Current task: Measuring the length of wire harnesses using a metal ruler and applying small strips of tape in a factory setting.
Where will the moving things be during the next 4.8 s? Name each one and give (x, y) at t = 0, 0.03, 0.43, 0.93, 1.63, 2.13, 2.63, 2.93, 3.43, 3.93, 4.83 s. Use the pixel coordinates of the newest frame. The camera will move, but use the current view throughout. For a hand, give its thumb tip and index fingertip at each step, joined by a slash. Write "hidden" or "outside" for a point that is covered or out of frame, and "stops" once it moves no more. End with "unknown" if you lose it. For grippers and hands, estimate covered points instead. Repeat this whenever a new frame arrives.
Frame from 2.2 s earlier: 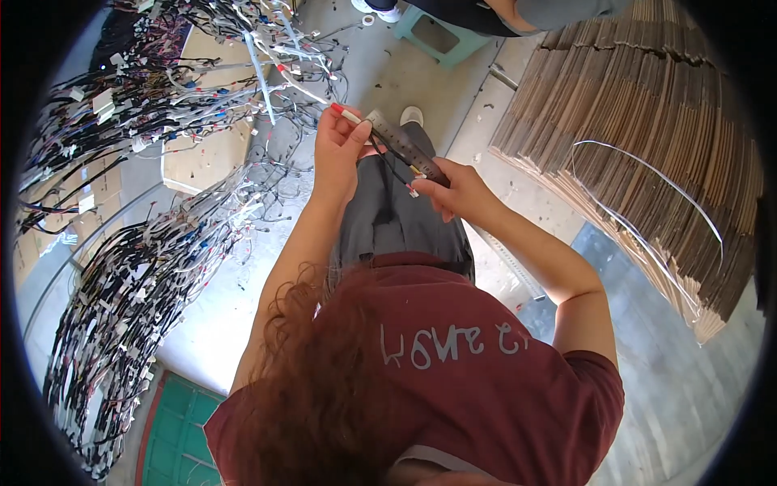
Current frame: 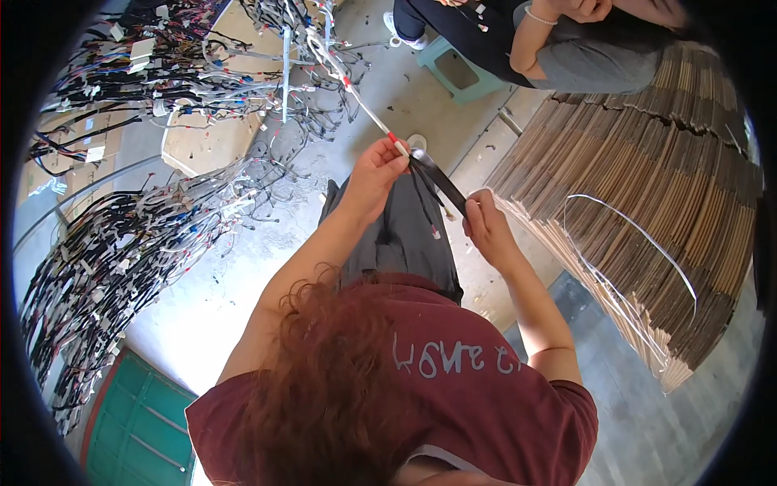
metal ruler: (483, 225) (485, 225) (485, 199) (431, 153) (437, 165) (444, 163) (445, 141) (427, 129) (437, 114) (436, 110) (504, 168)
white wire harness with red tape: (371, 114) (372, 115) (382, 130) (397, 136) (403, 138) (403, 127) (407, 110) (403, 116) (411, 104) (409, 102) (369, 81)
left hand: (406, 158)/(407, 145) (406, 159)/(407, 146) (408, 185)/(415, 169) (430, 193)/(438, 181) (438, 192)/(445, 181) (444, 182)/(451, 170) (451, 158)/(456, 151) (448, 159)/(450, 154) (456, 141)/(457, 135) (455, 139)/(454, 132) (409, 103)/(415, 106)
right hand: (465, 205)/(470, 205) (468, 203)/(472, 205) (451, 141)/(453, 155) (370, 80)/(367, 94) (376, 82)/(376, 87) (375, 80)/(377, 83) (374, 68)/(376, 71) (369, 76)/(370, 79) (376, 68)/(376, 70) (374, 66)/(376, 70) (458, 144)/(455, 147)

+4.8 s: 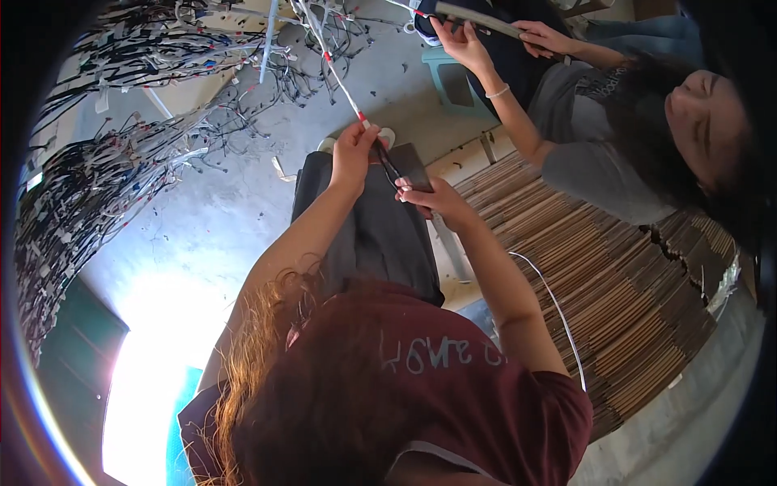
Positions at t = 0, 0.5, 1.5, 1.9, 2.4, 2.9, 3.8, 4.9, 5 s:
metal ruler: (444, 233) (437, 222) (430, 219) (433, 215) (442, 211) (446, 214) (446, 214) (458, 213) (464, 218)
white wire harness with red tape: (344, 87) (360, 67) (345, 51) (349, 47) (370, 58) (377, 58) (386, 55) (418, 75) (425, 82)
left hand: (376, 127)/(382, 130) (386, 98)/(392, 103) (371, 75)/(378, 78) (374, 74)/(381, 76) (391, 103)/(400, 89) (400, 111)/(409, 93) (417, 110)/(422, 93) (306, 84)/(309, 81) (285, 48)/(288, 46)
right hand: (408, 193)/(406, 190) (422, 175)/(414, 164) (403, 170)/(423, 132) (403, 172)/(423, 139) (427, 145)/(422, 150) (419, 144)/(413, 152) (440, 147)/(424, 158) (447, 167)/(450, 162) (458, 170)/(464, 165)

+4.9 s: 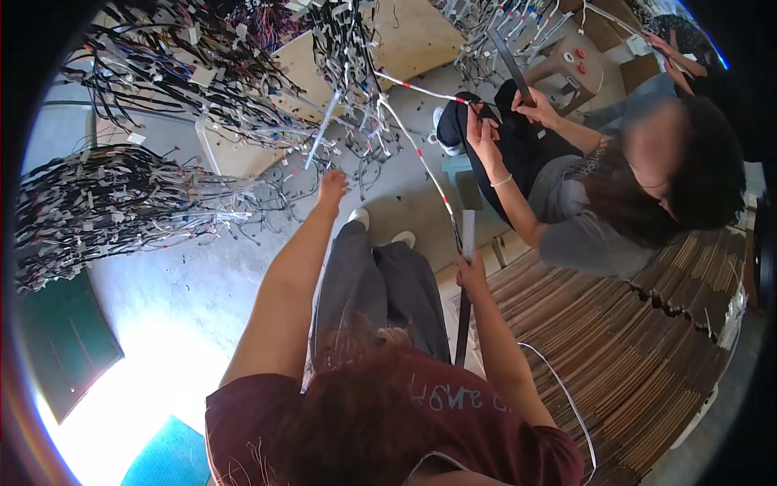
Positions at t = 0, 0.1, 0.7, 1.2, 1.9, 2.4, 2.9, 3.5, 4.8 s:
metal ruler: (465, 298) (470, 302) (481, 335) (471, 312) (444, 295) (418, 291) (440, 315) (442, 312) (444, 301)
white wire harness with red tape: (432, 176) (438, 183) (456, 213) (454, 211) hidden hidden hidden hidden hidden
white wire harness with red tape: hidden hidden hidden hidden (347, 213) (362, 194) (358, 190) (362, 189) (371, 176)
left hand: (342, 177)/(344, 175) (328, 142)/(330, 141) (327, 81)/(326, 82) (322, 76)/(323, 81) (344, 178)/(353, 186) (386, 218)/(400, 221) (384, 208)/(397, 204) (402, 219)/(402, 206) (405, 206)/(412, 201)
right hand: (455, 256)/(458, 252) (465, 260)/(470, 255) (485, 292)/(492, 288) (475, 282)/(485, 277) (424, 256)/(427, 249) (399, 248)/(394, 248) (419, 265)/(413, 264) stops

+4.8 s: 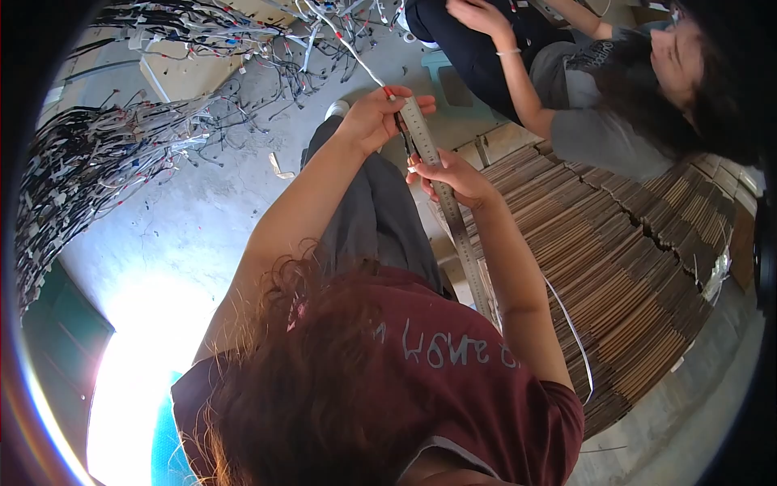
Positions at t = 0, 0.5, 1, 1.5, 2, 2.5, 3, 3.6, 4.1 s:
metal ruler: (452, 209) (450, 209) (434, 203) (437, 199) (418, 195) (431, 154) (419, 148) (409, 175) (421, 160)
white wire harness with red tape: (362, 63) (359, 58) (325, 34) (329, 33) (353, 49) (357, 49) (345, 52) (325, 56) (321, 45)
left hand: (403, 98)/(412, 92) (394, 88)/(403, 83) (354, 46)/(377, 50) (360, 48)/(370, 65) (368, 69)/(366, 84) unknown
right hand: (423, 162)/(416, 164) (417, 165)/(415, 155) (421, 155)/(428, 155) (414, 154)/(433, 144) (383, 151)/(384, 154) (408, 112)/(414, 123) (394, 112)/(399, 109) (377, 146)/(378, 138) (406, 164)/(420, 165)

